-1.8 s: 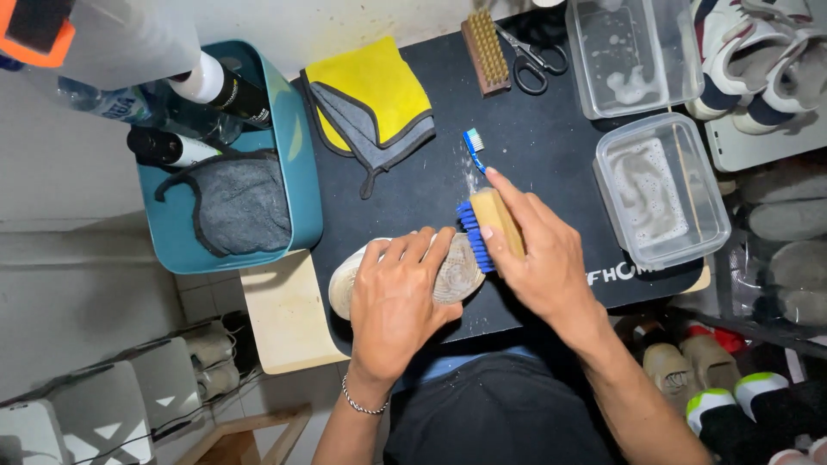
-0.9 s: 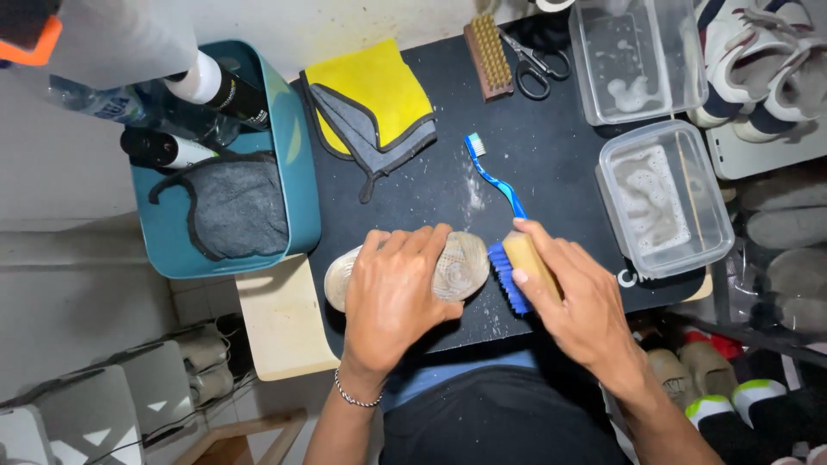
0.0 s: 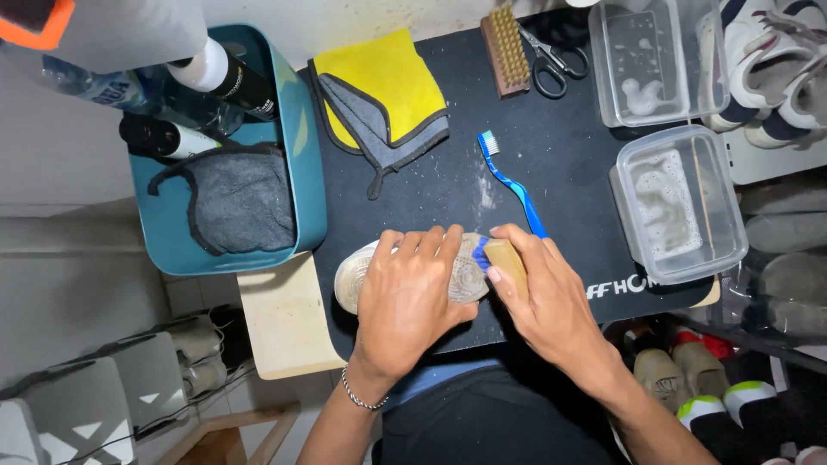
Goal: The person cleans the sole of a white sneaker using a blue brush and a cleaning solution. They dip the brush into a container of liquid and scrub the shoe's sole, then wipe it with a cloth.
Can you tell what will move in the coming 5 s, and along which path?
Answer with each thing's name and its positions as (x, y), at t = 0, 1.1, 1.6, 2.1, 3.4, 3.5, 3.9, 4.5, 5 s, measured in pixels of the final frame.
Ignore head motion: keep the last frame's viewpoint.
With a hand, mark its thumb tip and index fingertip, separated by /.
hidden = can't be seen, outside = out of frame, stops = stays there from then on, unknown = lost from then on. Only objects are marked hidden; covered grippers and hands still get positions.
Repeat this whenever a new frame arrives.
white sneaker with beige sole: (411, 274) (411, 288) (420, 300) (420, 300) (414, 290) stops
wooden brush with blue bristles: (500, 266) (489, 246) (509, 239) (510, 242) (478, 217) (474, 207) (486, 236) (480, 219) (489, 240)
left hand: (471, 304)/(457, 233) (465, 302)/(450, 238) (474, 313)/(451, 258) (483, 295)/(447, 256) (470, 306)/(448, 240) stops
right hand: (490, 268)/(491, 228) (483, 244)/(483, 209) (511, 229)/(517, 194) (512, 232)/(516, 198) (470, 215)/(468, 181) (465, 205)/(461, 170) (476, 235)/(473, 198) (472, 218)/(468, 184) (478, 238)/(473, 203)

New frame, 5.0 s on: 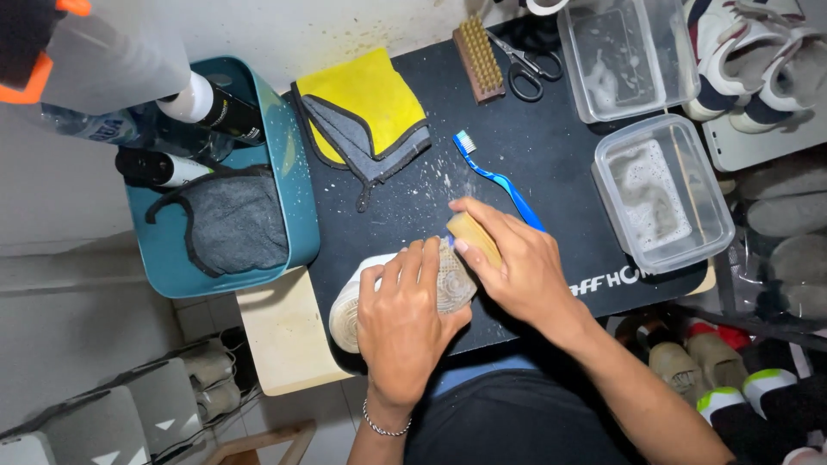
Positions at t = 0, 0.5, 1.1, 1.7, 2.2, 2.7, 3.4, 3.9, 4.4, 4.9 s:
wooden brush with blue bristles: (473, 243) (487, 254) (490, 243) (489, 243) (469, 242) (464, 240) (451, 232) (444, 216) (465, 246) (495, 273)
left hand: (462, 306)/(433, 242) (465, 311)/(437, 246) (469, 301)/(433, 257) (453, 295)/(422, 263) (455, 314)/(436, 244) (463, 313)/(433, 248) (466, 313)/(432, 258) (465, 313)/(430, 257) (459, 304)/(430, 253) (460, 300)/(432, 248)
right hand: (462, 241)/(455, 207) (478, 254)/(480, 219) (485, 227)/(484, 202) (487, 224)/(472, 204) (462, 237)/(463, 203) (457, 239)/(461, 197) (443, 228)/(443, 193) (437, 216)/(435, 176) (458, 250)/(451, 210) (489, 284)/(481, 249)

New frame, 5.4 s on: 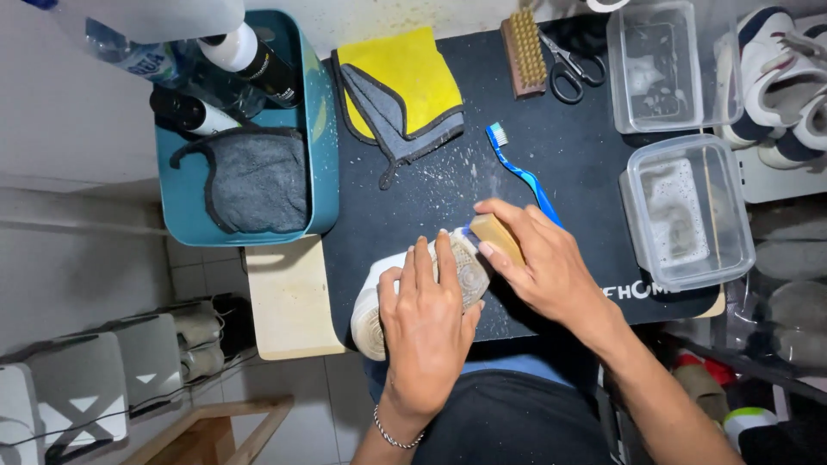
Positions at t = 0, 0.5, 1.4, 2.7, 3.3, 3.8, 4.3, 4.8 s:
wooden brush with blue bristles: (492, 240) (462, 226) (467, 221) (471, 197) (513, 234) (508, 263) (483, 213) (468, 213)
left hand: (478, 304)/(442, 237) (485, 296)/(436, 236) (487, 294)/(438, 236) (490, 287)/(439, 247) (463, 306)/(421, 230) (470, 295)/(429, 229) (476, 297)/(442, 232) (480, 301)/(441, 233)
right hand: (483, 248)/(481, 210) (453, 229)/(444, 196) (457, 225)/(450, 190) (463, 185)/(456, 159) (515, 208)/(496, 190) (509, 255)/(511, 221) (474, 209)/(470, 182) (455, 215)/(452, 185)

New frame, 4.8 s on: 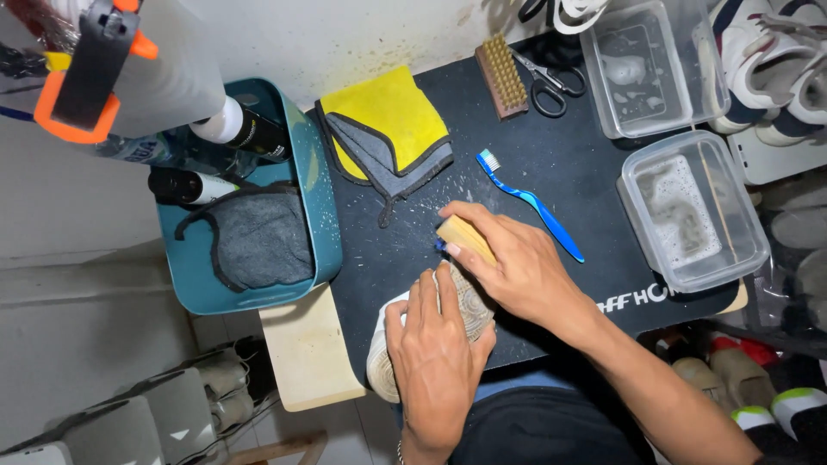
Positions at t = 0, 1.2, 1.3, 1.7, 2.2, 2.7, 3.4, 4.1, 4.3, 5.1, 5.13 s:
white sneaker with beige sole: (430, 327) (434, 324) (434, 326) (430, 329) (434, 331) (431, 329) (433, 330) (426, 353) (427, 337) (433, 327) (433, 329)
wooden brush with blue bristles: (465, 243) (542, 286) (518, 275) (485, 265) (464, 249) (548, 292) (523, 304) (599, 228) (568, 192) (564, 178) (564, 178)
left hand: (492, 326)/(442, 265) (490, 324)/(444, 269) (490, 331)/(447, 270) (492, 330)/(447, 269) (490, 334)/(446, 273) (482, 334)/(441, 280) (490, 337)/(449, 277) (480, 355)/(418, 317) (481, 347)/(419, 304) (483, 341)/(428, 277) (484, 341)/(429, 278)
right hand: (453, 247)/(446, 217) (533, 285)/(524, 248) (505, 282)/(493, 246) (471, 271)/(458, 232) (449, 250)/(433, 212) (542, 288)/(531, 248) (511, 309)/(500, 272) (620, 208)/(589, 182) (587, 177)/(559, 165) (625, 204)/(595, 196) (627, 207)/(599, 196)

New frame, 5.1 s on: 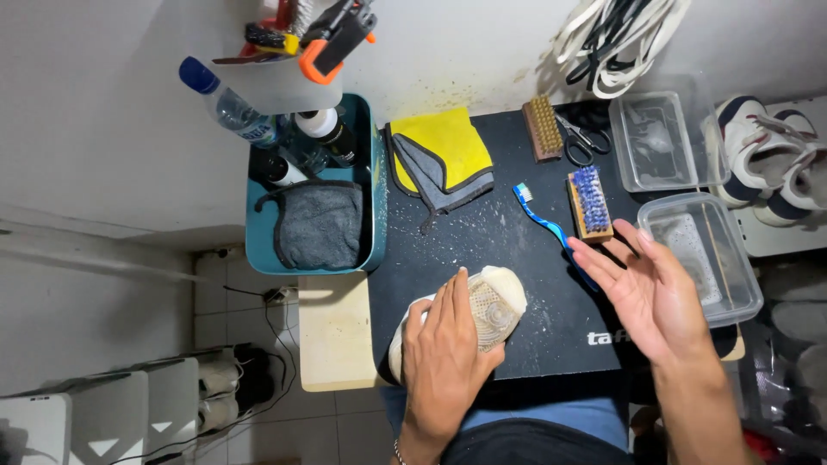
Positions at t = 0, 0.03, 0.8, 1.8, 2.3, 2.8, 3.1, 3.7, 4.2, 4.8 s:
grey cloth with yellow underside: (318, 226) (318, 226) (318, 226) (320, 224) (466, 175) (476, 253) (497, 252) (533, 305) (557, 273) (531, 309)
left hand: (500, 345)/(464, 273) (501, 346)/(464, 274) (507, 347)/(470, 314) (515, 343)/(468, 341) (499, 352)/(460, 285) (499, 353)/(439, 298) (497, 349)/(439, 296) (506, 330)/(452, 279) (500, 355)/(451, 299) (491, 370)/(443, 301)
right hand: (640, 235)/(615, 227) (642, 237)/(618, 228) (331, 205)/(316, 165) (349, 216)/(357, 208) (491, 182)/(475, 154) (500, 247)/(482, 255) (531, 250)/(500, 252) (518, 347)/(525, 309) (575, 293)/(568, 279) (573, 335)/(579, 335)

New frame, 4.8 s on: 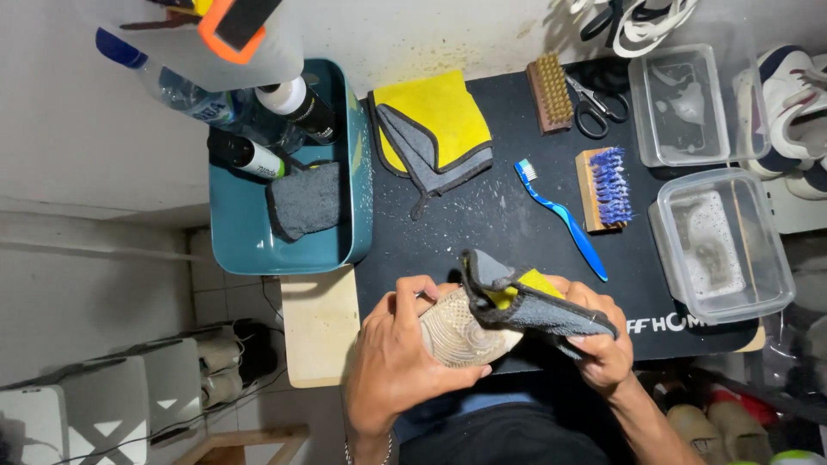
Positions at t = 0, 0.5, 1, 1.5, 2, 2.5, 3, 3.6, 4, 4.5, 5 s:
white sneaker with beige sole: (446, 329) (441, 326) (453, 333) (442, 328) (447, 320) (457, 317) (459, 320) (463, 322) stops
wooden brush with blue bristles: (603, 189) (603, 189) (603, 189) (603, 189) (603, 189) (603, 189) (603, 189) (603, 189) (610, 190) (727, 209) (725, 246)
grey cloth with yellow underside: (530, 301) (627, 308) (518, 267) (538, 307) (631, 287) (564, 141) (322, 192) stops
left hand: (485, 373)/(433, 298) (477, 365)/(414, 311) (491, 360)/(439, 315) (502, 354)/(449, 305) (496, 334)/(424, 332) (514, 344)/(463, 305) (516, 344)/(460, 298) (494, 356)/(486, 287) (477, 362)/(450, 295) (478, 358)/(451, 295) (477, 354)/(451, 298)
right hand: (575, 335)/(582, 334) (678, 318)/(650, 271) (547, 290)/(528, 270) (568, 354)/(572, 355) (679, 292)/(679, 240) (619, 166)/(597, 92) (374, 119)/(368, 79) (624, 235)/(671, 184) (588, 228)/(637, 161) (783, 189)/(815, 149) (719, 254)/(737, 198)

